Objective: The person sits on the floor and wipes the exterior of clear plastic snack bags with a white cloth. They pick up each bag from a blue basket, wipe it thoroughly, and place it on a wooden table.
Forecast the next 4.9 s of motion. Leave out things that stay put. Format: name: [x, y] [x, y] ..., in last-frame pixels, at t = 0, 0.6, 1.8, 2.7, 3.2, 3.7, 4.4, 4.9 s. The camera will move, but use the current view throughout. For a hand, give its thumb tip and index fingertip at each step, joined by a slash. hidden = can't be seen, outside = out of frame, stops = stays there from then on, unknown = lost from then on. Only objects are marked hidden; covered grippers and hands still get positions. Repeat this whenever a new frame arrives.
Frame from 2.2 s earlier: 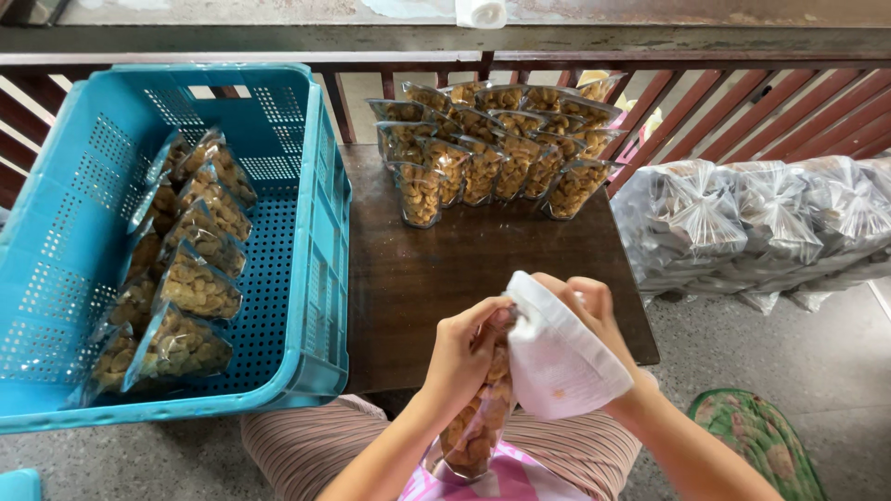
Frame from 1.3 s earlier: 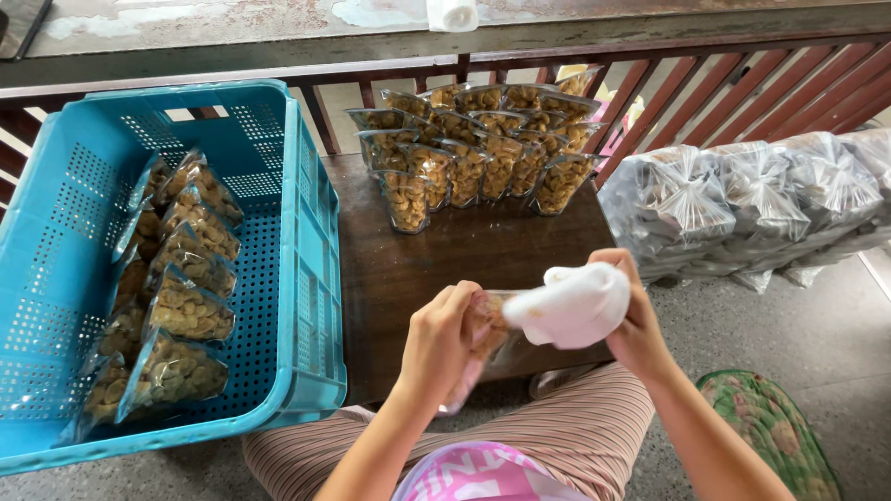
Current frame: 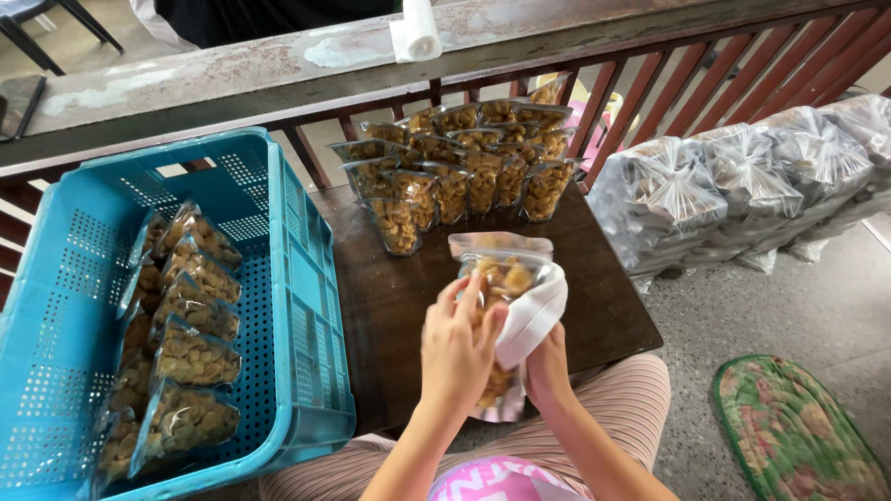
white cloth: [533, 315] [486, 294] [506, 341] [497, 307] [516, 309] [510, 297] [464, 267] [343, 313]
clear snack bag: [497, 313] [457, 315] [464, 257] [499, 247] [541, 215] [532, 196] [513, 197] [513, 197]
clear snack bag: [188, 422] [188, 422] [188, 422] [188, 422] [188, 422] [188, 422] [188, 422] [170, 409]
left hand: [489, 305]/[467, 279] [441, 353]/[448, 291] [409, 251]/[427, 255] [486, 243]/[476, 234] [533, 199]/[531, 189] [537, 196]/[513, 203] [523, 221]/[512, 225] [177, 376]/[143, 370]
right hand: [521, 319]/[505, 309] [446, 306]/[453, 252] [517, 341]/[523, 313] [492, 296]/[522, 255] [539, 237]/[560, 210] [538, 219]/[565, 198] [475, 253]/[469, 231] [321, 323]/[313, 277]

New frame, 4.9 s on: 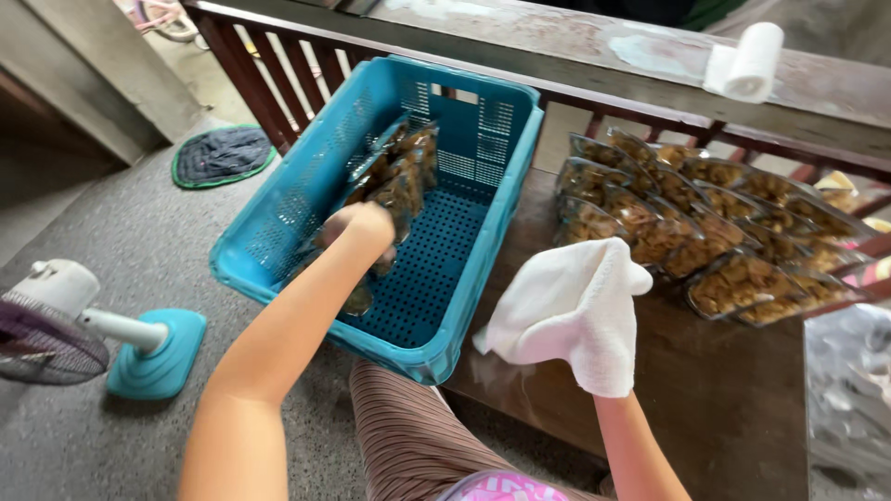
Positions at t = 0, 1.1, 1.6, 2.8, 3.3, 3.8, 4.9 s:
white cloth: [574, 309] [804, 492] outside [697, 454] [695, 446] [695, 468] [695, 426]
clear snack bag: [348, 271] [609, 443] [596, 491] outside outside outside outside
left hand: [387, 259]/[370, 239] [665, 363]/[666, 357] [677, 411]/[664, 410] [674, 431]/[692, 422] [653, 425]/[673, 420] [660, 433]/[687, 425] [668, 443]/[682, 439]
right hand: [550, 304]/[567, 261] [794, 447]/[757, 396] outside/[736, 477] [723, 470]/[722, 440] [701, 453]/[715, 435] [705, 486]/[689, 427] [698, 472]/[699, 439]

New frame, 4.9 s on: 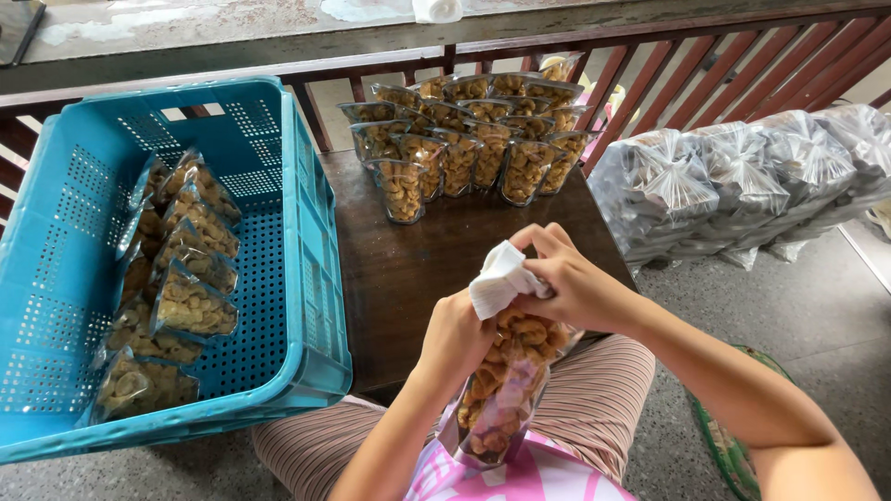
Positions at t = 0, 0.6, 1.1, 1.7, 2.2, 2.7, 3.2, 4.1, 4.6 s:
white cloth: [504, 281] [530, 315] [525, 324] [559, 333] [550, 318] [503, 349] [492, 272] [507, 294] [506, 280]
clear snack bag: [504, 383] [498, 389] [501, 391] [508, 391] [490, 376] [509, 272] [512, 280] [498, 263] [479, 246]
left hand: [494, 305]/[500, 296] [494, 300]/[498, 290] [489, 302]/[490, 299] [488, 306]/[498, 304] [462, 282]/[467, 293] [517, 305]/[477, 257] [468, 292]/[490, 267] [483, 298]/[481, 247] [454, 285]/[457, 244]
right hand: [520, 312]/[511, 288] [528, 308]/[526, 282] [516, 309]/[511, 289] [561, 326]/[556, 310] [558, 327]/[537, 307] [539, 274]/[519, 267] [477, 319]/[482, 273] [527, 249]/[510, 210] [493, 287]/[516, 232]

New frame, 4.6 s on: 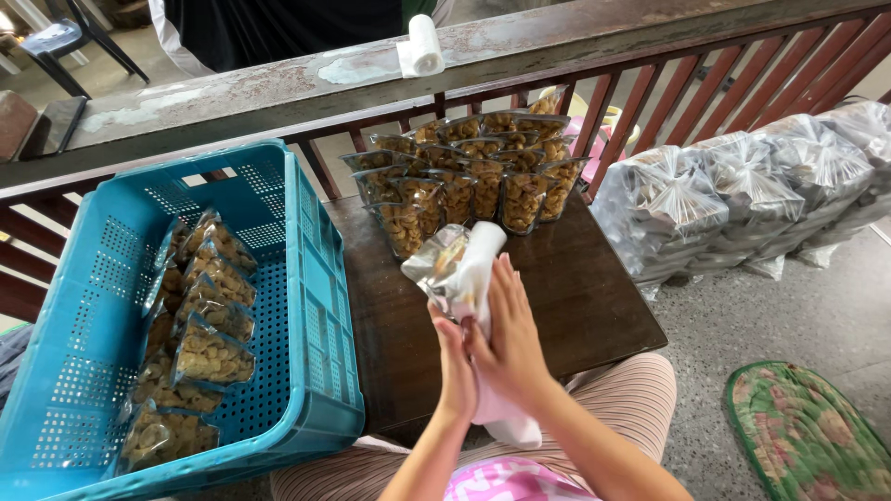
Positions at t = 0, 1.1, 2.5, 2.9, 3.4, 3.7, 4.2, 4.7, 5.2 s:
white cloth: [484, 313] [489, 357] [501, 327] [508, 312] [507, 316] [506, 286] [366, 291] [405, 298] [409, 306]
clear snack bag: [448, 285] [455, 270] [506, 238] [497, 220] [488, 215] stops
clear snack bag: [214, 355] [214, 355] [214, 355] [214, 355] [214, 355] [214, 355] [214, 355] [178, 368] [147, 234]
left hand: [433, 323]/[438, 282] [410, 260]/[424, 243] [513, 221]/[497, 206] [488, 211]/[480, 210] [530, 251]/[525, 249] [497, 221]/[485, 213] [310, 207]/[299, 205] [168, 335]/[140, 337] [73, 237]/[64, 247]
right hand: [474, 322]/[490, 267] [480, 372]/[479, 350] [532, 250]/[519, 249] [529, 224]/[523, 221] [528, 267]/[537, 254] [529, 259]/[535, 247] [452, 277]/[443, 283] [439, 243]/[417, 237] [454, 258]/[423, 253]

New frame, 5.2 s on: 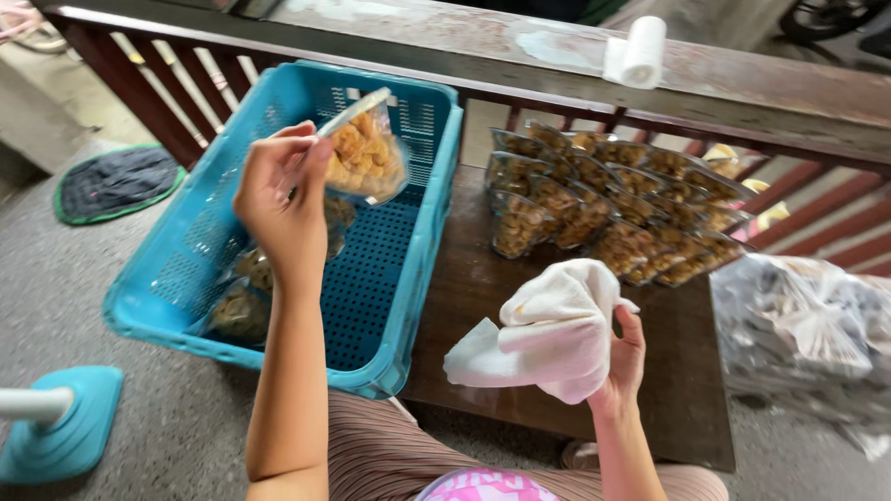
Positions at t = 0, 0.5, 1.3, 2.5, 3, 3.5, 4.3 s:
white cloth: [550, 331] [710, 445] [640, 433] [638, 426] [636, 426] [662, 444] [646, 484]
clear snack bag: [359, 150] [571, 453] [555, 472] [562, 490] [562, 476] [566, 453] [572, 464]
left hand: [329, 142]/[316, 147] [630, 365]/[615, 366] [610, 401]/[613, 389] [620, 427]/[645, 404] [620, 400]/[636, 390] [603, 400]/[609, 399] [599, 457]/[618, 437]
right hand: [623, 311]/[595, 290] [760, 468]/[733, 435] [634, 450]/[633, 403] [649, 454]/[636, 422] [645, 457]/[636, 401] [695, 472]/[679, 430] [639, 464]/[637, 426]

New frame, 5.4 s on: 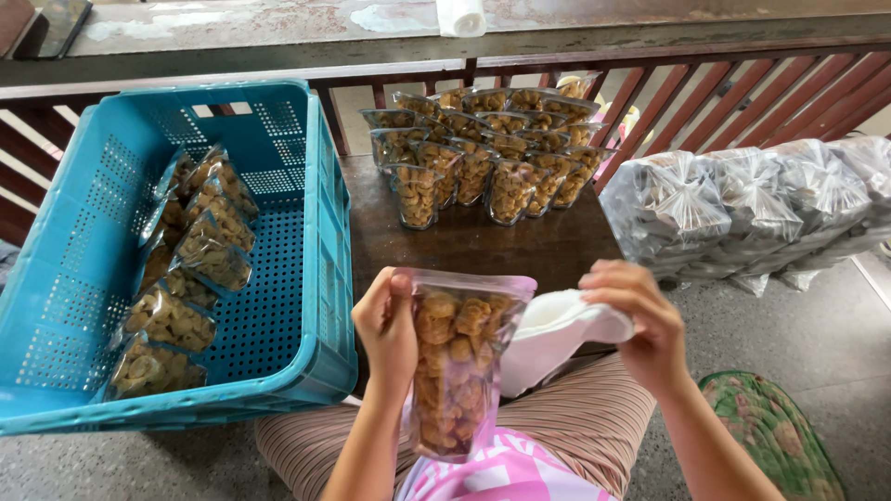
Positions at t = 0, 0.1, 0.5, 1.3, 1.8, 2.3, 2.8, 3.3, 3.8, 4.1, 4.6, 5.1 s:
white cloth: [554, 334] [589, 305] [548, 323] [525, 316] [493, 324] [487, 294] [470, 311] [482, 314] [489, 309] [500, 336] [557, 268] [490, 326]
clear snack bag: [459, 362] [471, 361] [492, 340] [467, 309] [486, 248] [482, 262] [462, 243] [444, 232] [453, 232] [453, 234] [486, 244] [489, 252]
left hand: [403, 274]/[417, 296] [411, 267]/[427, 286] [437, 257]/[459, 268] [434, 229]/[453, 231] [440, 253]/[479, 233] [467, 277]/[503, 258] [424, 282]/[466, 241] [394, 269]/[435, 224] [447, 257]/[449, 238] [411, 252]/[453, 241] [436, 253]/[474, 241] [475, 239]/[477, 214]
right hand: [585, 319]/[588, 295] [621, 290]/[610, 245] [622, 239]/[598, 221] [514, 335]/[510, 299] [485, 348]/[479, 318] [471, 272]/[505, 206] [457, 301]/[464, 255] [459, 317]/[479, 264] [476, 309]/[518, 248] [520, 307]/[515, 280] [496, 337]/[478, 286] [507, 304]/[508, 279]

